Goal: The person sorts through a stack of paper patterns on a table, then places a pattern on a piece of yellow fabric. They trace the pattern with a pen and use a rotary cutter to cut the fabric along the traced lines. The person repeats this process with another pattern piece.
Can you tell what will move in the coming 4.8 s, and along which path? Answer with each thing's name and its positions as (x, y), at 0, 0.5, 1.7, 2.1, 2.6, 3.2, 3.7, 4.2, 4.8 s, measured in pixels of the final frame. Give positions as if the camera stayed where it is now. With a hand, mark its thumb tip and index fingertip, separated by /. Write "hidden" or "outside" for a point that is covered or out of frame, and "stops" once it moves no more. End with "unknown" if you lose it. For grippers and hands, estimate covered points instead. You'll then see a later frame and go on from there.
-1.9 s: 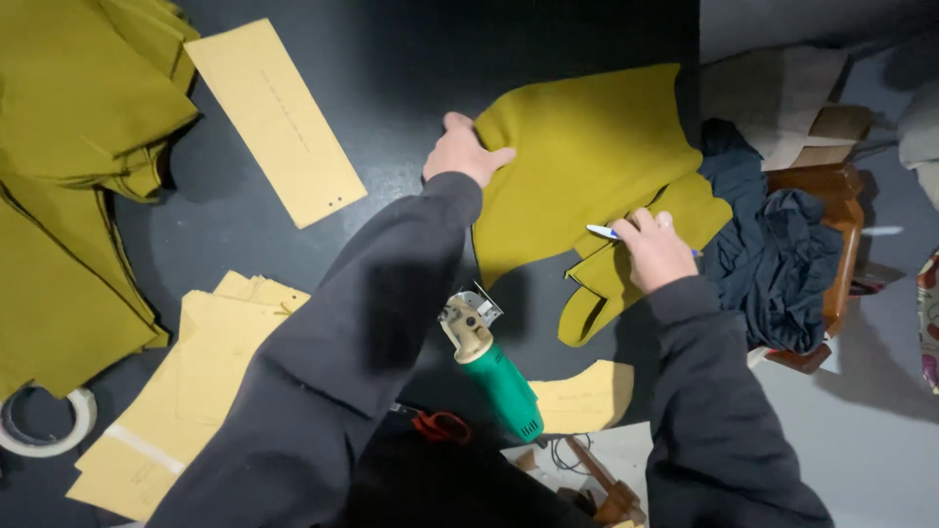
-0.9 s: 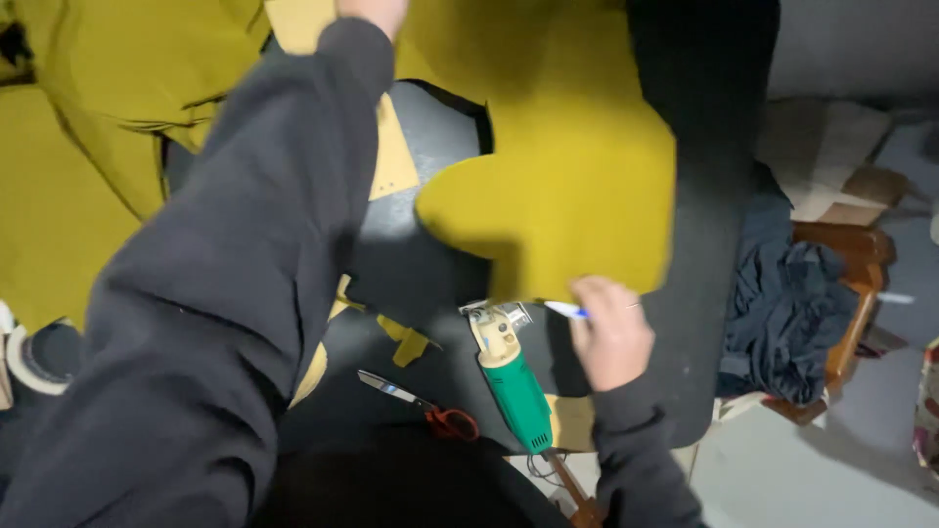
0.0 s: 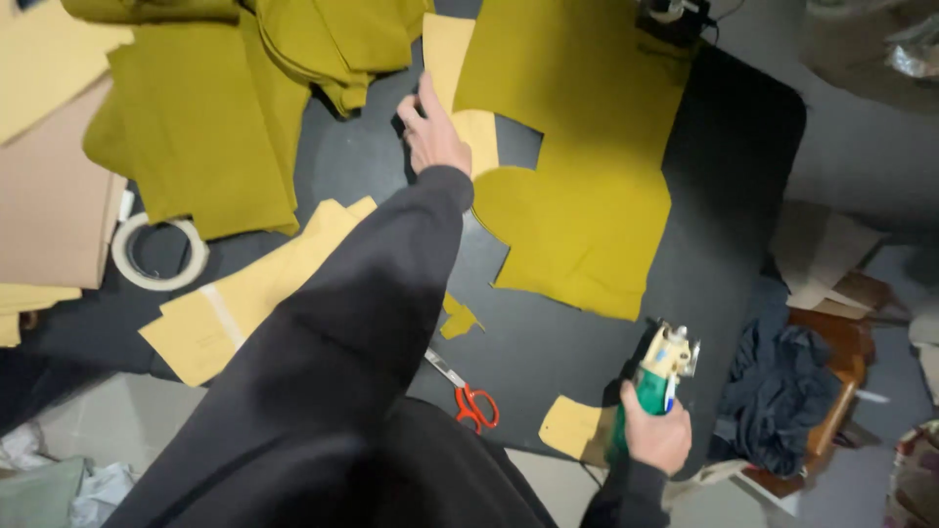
blue and white pen: (669, 399) (638, 321) (624, 240) (569, 214) (622, 113) (615, 222) (581, 360) (607, 313) (643, 323)
long rectangular paper pattern: (458, 100) (484, 168) (574, 193) (576, 192) (559, 203) (576, 226) stops
left hand: (459, 145)/(426, 78) (469, 222)/(459, 190) (564, 301)/(573, 263) (563, 308)/(569, 275) (564, 318)/(572, 277) (551, 300)/(585, 209) (545, 305)/(590, 206) (549, 294)/(586, 242) (545, 295)/(588, 242)
right hand: (621, 386)/(656, 399) (612, 311)/(630, 300) (626, 239)/(609, 241) (558, 235)/(554, 232) (600, 135)/(602, 127) (611, 224)/(618, 215) (576, 352)/(582, 340) (577, 312)/(577, 306) (614, 320)/(612, 315)

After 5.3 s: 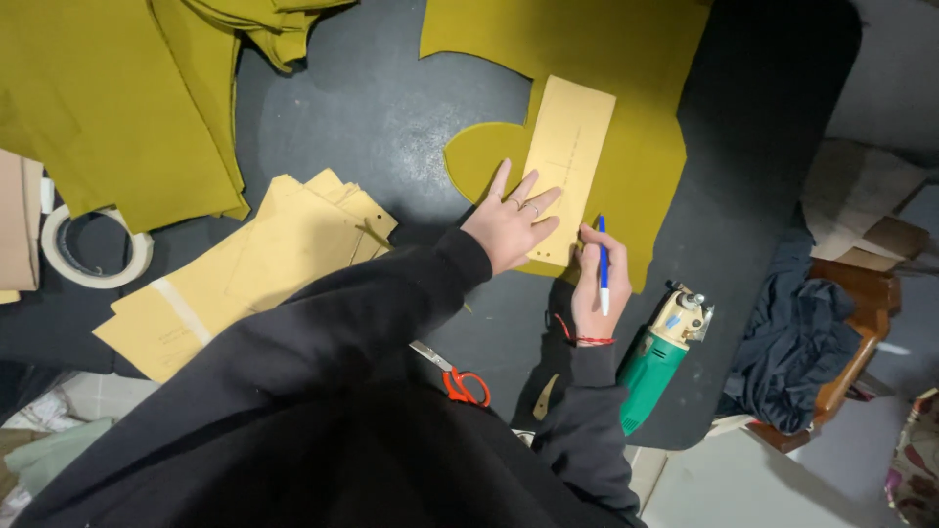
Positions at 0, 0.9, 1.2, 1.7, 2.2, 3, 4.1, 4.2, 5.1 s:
blue and white pen: (603, 264) (603, 98) (618, 91) (554, 312) (502, 345) stops
green electric rotary cutter: (659, 359) (659, 359) (659, 359) (659, 359) (631, 394) (399, 442) (376, 346) (381, 338) (432, 268)
long rectangular paper pattern: (565, 170) (565, 170) (565, 170) (520, 194) (272, 228) (230, 207) stops
left hand: (524, 257)/(554, 218) (535, 208)/(556, 127) (531, 211)/(556, 127) (523, 148)/(519, 102) (368, 170)/(368, 149) (460, 269)/(460, 266) (460, 271)/(463, 269) (461, 273)/(464, 271) (458, 289)/(461, 285)
right hand: (594, 245)/(590, 236) (587, 96)/(586, 92) (586, 100)/(585, 99) (555, 326)/(570, 340) (614, 369)/(659, 371) (481, 352)/(506, 334) (489, 276)/(511, 271) (491, 268)/(512, 264) (513, 214)/(532, 214)

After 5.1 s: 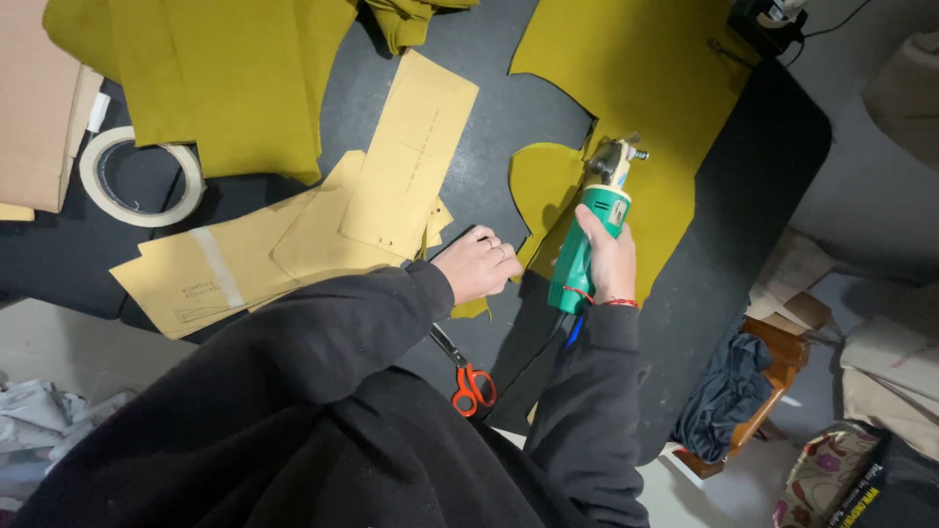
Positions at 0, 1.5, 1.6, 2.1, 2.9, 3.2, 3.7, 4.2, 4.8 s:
green electric rotary cutter: (597, 224) (573, 287) (571, 294) (534, 330) (595, 403) (557, 401) (560, 364) (571, 345) (580, 310)
left hand: (501, 272)/(507, 268) (531, 222)/(533, 205) (534, 210)/(535, 200) (528, 182)/(530, 176) (506, 315)/(532, 292) (536, 268)/(543, 246) (532, 282)/(546, 204) (529, 286)/(546, 208) (528, 289)/(545, 210)
right hand: (582, 209)/(590, 215) (534, 294)/(553, 287) (535, 295)/(556, 286) (515, 369)/(535, 330) (560, 418)/(582, 392) (526, 414)/(540, 383) (526, 370)/(545, 353) (535, 346)/(552, 332) (549, 311)/(563, 300)

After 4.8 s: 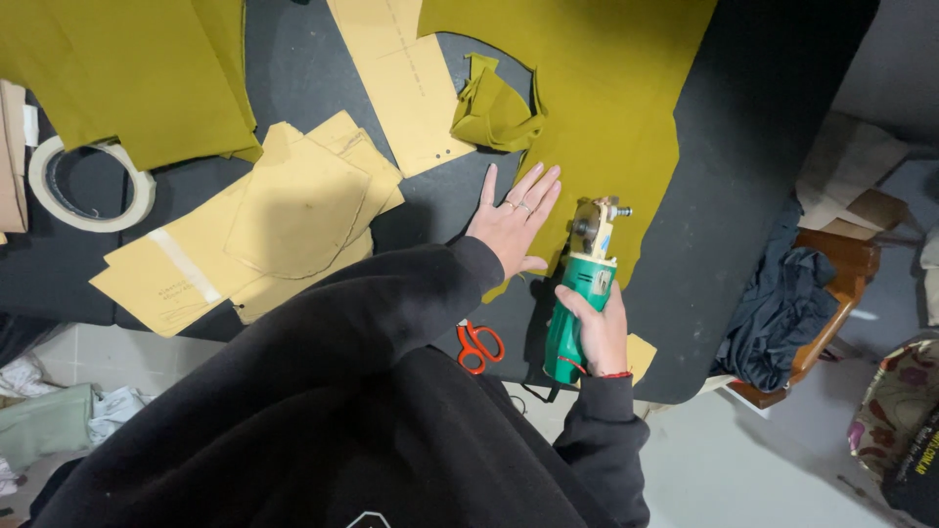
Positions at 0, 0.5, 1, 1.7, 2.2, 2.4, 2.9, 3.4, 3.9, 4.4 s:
green electric rotary cutter: (584, 287) (592, 264) (605, 236) (627, 195) (657, 183) (695, 221) (736, 183) (720, 167) (695, 140) (703, 142)
left hand: (542, 267)/(555, 182) (540, 267)/(557, 184) (541, 266)/(558, 183) (538, 271)/(560, 189) (534, 285)/(565, 211) (534, 257)/(559, 237) (528, 267)/(557, 255) (532, 273)/(562, 262) (535, 273)/(563, 263) (591, 263)/(592, 224)
right hand: (562, 290)/(580, 277) (571, 263)/(587, 254) (586, 234)/(600, 228) (610, 193)/(619, 190) (643, 182)/(647, 179) (684, 234)/(691, 206) (739, 229)/(734, 183) (728, 213)/(718, 161) (704, 188)/(700, 143) (710, 203)/(716, 157)

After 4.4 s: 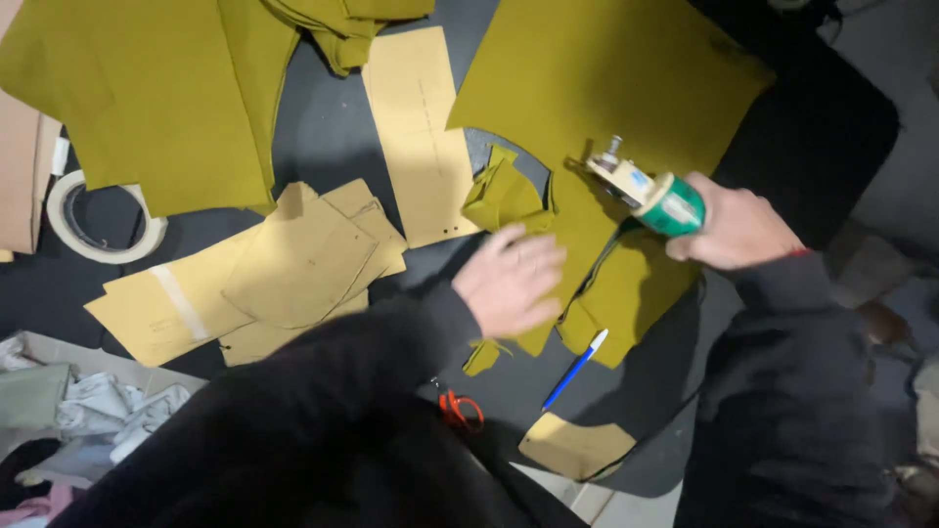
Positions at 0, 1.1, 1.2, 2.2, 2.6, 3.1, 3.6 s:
green electric rotary cutter: (657, 198) (534, 309) (533, 310) (556, 258) (565, 244) (587, 209) (601, 356)
left hand: (548, 325)/(549, 285) (500, 226)/(502, 220) (502, 222)/(505, 211) (502, 229)/(517, 227) (502, 231)/(517, 230) (496, 234)/(509, 231) (458, 216)/(463, 209)
right hand: (668, 260)/(672, 212) (515, 304)/(532, 294) (516, 304)/(532, 293) (536, 257)/(552, 251) (546, 235)/(557, 232) (567, 203)/(577, 203) (583, 375)/(587, 335)

